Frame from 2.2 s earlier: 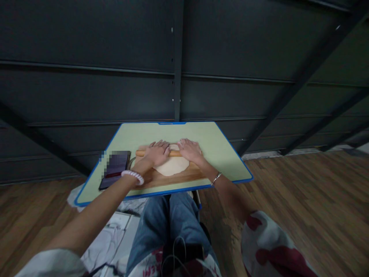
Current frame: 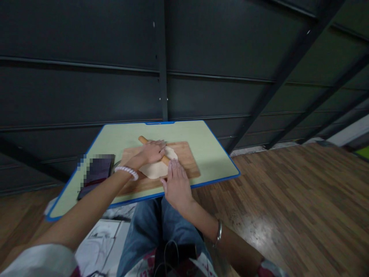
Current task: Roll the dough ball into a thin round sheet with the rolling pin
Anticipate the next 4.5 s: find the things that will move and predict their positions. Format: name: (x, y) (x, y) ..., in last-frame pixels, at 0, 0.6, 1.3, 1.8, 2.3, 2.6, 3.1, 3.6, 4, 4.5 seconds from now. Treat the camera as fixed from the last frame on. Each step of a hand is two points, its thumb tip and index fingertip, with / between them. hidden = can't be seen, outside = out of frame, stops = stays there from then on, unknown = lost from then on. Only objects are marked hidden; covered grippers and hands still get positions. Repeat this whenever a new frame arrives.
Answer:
wooden rolling pin: (161, 156) (154, 157) (151, 164) (151, 171) (150, 180) (150, 173) (151, 172) (152, 178) (148, 169) (145, 157)
left hand: (164, 149)/(165, 146) (160, 153)/(160, 147) (160, 164)/(165, 154) (160, 171)/(166, 165) (160, 183)/(168, 176) (161, 171)/(164, 167) (161, 168)/(162, 168) (158, 182)/(165, 171) (151, 170)/(148, 156) (151, 147)/(145, 147)
right hand: (161, 179)/(170, 162) (167, 165)/(171, 150) (175, 163)/(169, 156) (174, 165)/(170, 164) (175, 174)/(172, 171) (172, 164)/(169, 164) (172, 162)/(170, 162) (173, 168)/(171, 166) (167, 156)/(166, 151) (158, 138)/(162, 141)

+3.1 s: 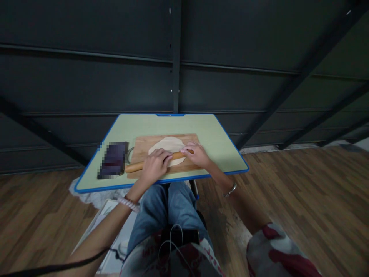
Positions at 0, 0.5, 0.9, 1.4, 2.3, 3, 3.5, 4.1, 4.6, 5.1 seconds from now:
wooden rolling pin: (161, 159) (162, 164) (159, 157) (156, 146) (156, 139) (159, 153) (159, 148) (154, 143) (160, 148) (164, 151)
left hand: (171, 156)/(172, 157) (168, 169)/(175, 159) (162, 157)/(159, 144) (162, 136)/(157, 137) (158, 131)/(156, 134) (164, 159)/(160, 147) (158, 153)/(152, 145) (150, 145)/(144, 139) (156, 152)/(152, 145) (159, 160)/(158, 147)
right hand: (181, 151)/(179, 152) (182, 157)/(181, 156) (177, 145)/(176, 141) (169, 128)/(172, 132) (168, 124)/(170, 128) (169, 134)/(169, 136) (156, 131)/(156, 133) (145, 122)/(146, 125) (160, 127)/(161, 129) (182, 142)/(180, 139)

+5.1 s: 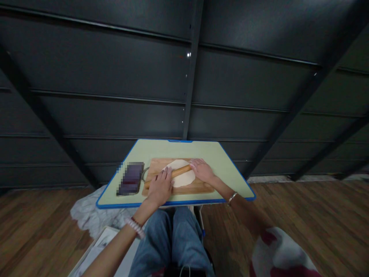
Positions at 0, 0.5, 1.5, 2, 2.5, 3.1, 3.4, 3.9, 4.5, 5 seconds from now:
wooden rolling pin: (175, 173) (178, 174) (191, 169) (196, 168) (188, 172) (185, 171) (187, 167) (191, 164) (186, 168) (182, 174)
left hand: (171, 181)/(171, 169) (176, 170)/(178, 164) (202, 161)/(200, 159) (213, 158)/(211, 150) (192, 162)/(192, 155) (184, 166)/(182, 158) (189, 163)/(189, 156) (197, 155)/(196, 151) (190, 163)/(190, 159) (184, 181)/(185, 171)
right hand: (191, 166)/(189, 163) (191, 194)/(192, 182) (204, 187)/(201, 178) (208, 184)/(206, 177) (199, 194)/(196, 179) (199, 186)/(201, 175) (199, 177)/(204, 169) (206, 164)/(204, 162) (200, 175)/(198, 168) (203, 196)/(200, 182)

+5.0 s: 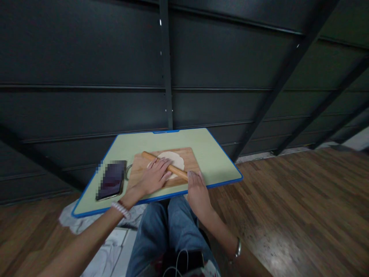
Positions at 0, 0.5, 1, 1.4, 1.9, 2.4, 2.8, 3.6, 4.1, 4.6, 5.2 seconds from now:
wooden rolling pin: (168, 167) (163, 168) (164, 162) (165, 165) (167, 169) (166, 159) (168, 159) (164, 170) (160, 176) (158, 181) (164, 175)
left hand: (170, 173)/(171, 163) (164, 182)/(168, 167) (165, 166)/(165, 157) (153, 169)/(158, 164) (157, 159)/(156, 156) (165, 143)/(166, 144) (167, 144)/(168, 144) (154, 164)/(160, 158) (148, 177)/(154, 168) (142, 185)/(152, 176) (161, 182)/(161, 169)
right hand: (192, 185)/(188, 172) (170, 188)/(176, 169) (178, 157)/(178, 152) (177, 158)/(176, 153) (169, 168)/(168, 163) (170, 148)/(173, 148) (172, 150)/(172, 148) (164, 174)/(159, 165) (167, 179)/(163, 172) (169, 186)/(167, 178) (177, 174)/(173, 167)

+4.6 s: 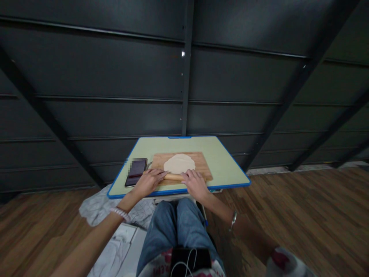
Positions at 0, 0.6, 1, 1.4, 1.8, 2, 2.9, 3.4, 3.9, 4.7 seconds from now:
wooden rolling pin: (174, 177) (179, 173) (176, 166) (175, 159) (174, 156) (174, 157) (176, 161) (178, 167) (179, 168) (208, 154)
left hand: (161, 179)/(170, 173) (177, 178)/(177, 168) (179, 163)/(174, 155) (180, 162)/(179, 154) (179, 155)/(177, 149) (179, 155)/(176, 145) (179, 165)/(177, 156) (180, 180)/(178, 163) (177, 176)/(180, 166) (187, 172)/(189, 168)
right hand: (184, 182)/(182, 175) (190, 173)/(187, 167) (184, 160)/(180, 156) (180, 149)/(180, 150) (183, 143)/(185, 145) (183, 144)/(185, 147) (184, 156)/(187, 155) (187, 173)/(184, 166) (186, 175)/(184, 169) (210, 153)/(206, 160)

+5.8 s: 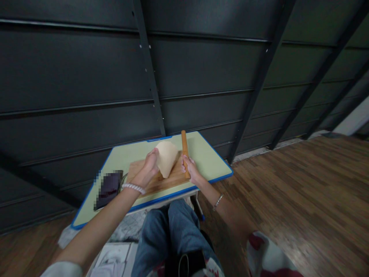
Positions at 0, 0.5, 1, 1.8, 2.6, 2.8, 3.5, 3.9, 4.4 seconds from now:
wooden rolling pin: (186, 154) (184, 154) (170, 158) (156, 175) (157, 161) (158, 163) (154, 172) (156, 175) (150, 171)
flat sheet of dough: (166, 157) (161, 173) stops
left hand: (158, 149)/(164, 151) (150, 168)/(153, 163) (133, 164)/(136, 157) (155, 169)/(155, 164) (155, 149)/(154, 152) (153, 154)/(152, 153) (155, 175)/(148, 167) (157, 188)/(149, 174) (149, 178)/(145, 168)
right hand: (183, 155)/(184, 160) (180, 157)/(182, 162) (170, 166)/(170, 164) (167, 168)/(166, 163) (165, 144)/(167, 147) (166, 149)/(167, 150) (166, 165)/(161, 160) (153, 169)/(149, 163) (142, 161)/(140, 158)

